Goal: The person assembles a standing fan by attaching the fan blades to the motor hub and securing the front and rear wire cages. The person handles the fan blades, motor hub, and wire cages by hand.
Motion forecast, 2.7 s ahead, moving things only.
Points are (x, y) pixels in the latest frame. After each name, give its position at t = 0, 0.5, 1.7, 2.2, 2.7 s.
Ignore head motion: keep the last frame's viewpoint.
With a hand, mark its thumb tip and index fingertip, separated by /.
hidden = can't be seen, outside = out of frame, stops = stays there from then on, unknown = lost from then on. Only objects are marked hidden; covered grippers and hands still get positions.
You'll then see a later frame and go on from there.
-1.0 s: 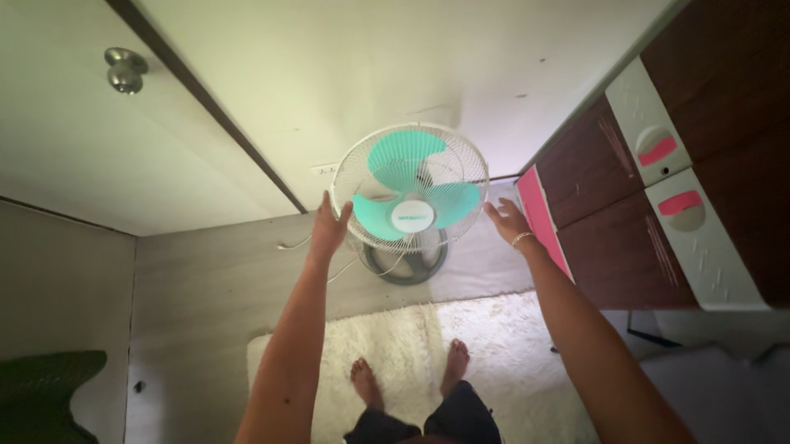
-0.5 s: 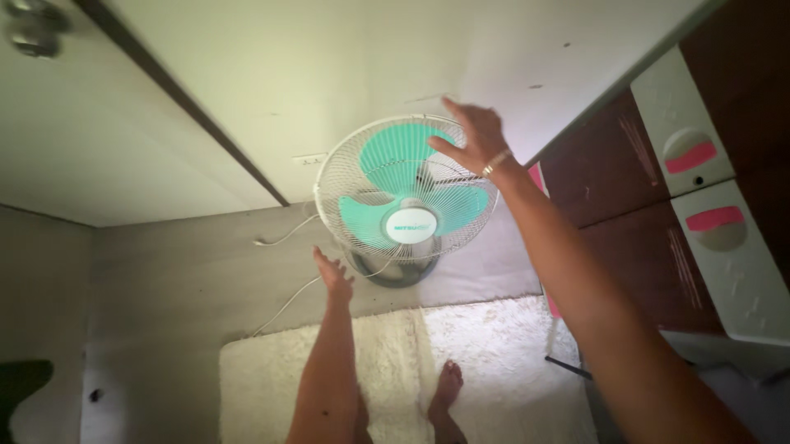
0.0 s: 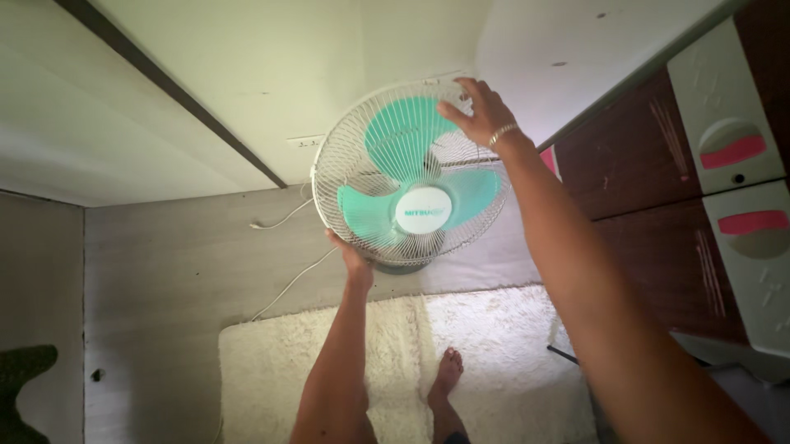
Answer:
left hand: (328, 235)/(345, 223) (328, 232)/(341, 224) (303, 377)/(300, 362) (321, 392)/(324, 401) (325, 369)/(328, 354)
right hand: (437, 107)/(458, 78) (460, 109)/(481, 85) (560, 346)/(547, 347) (548, 387)/(546, 391) (548, 339)/(544, 337)

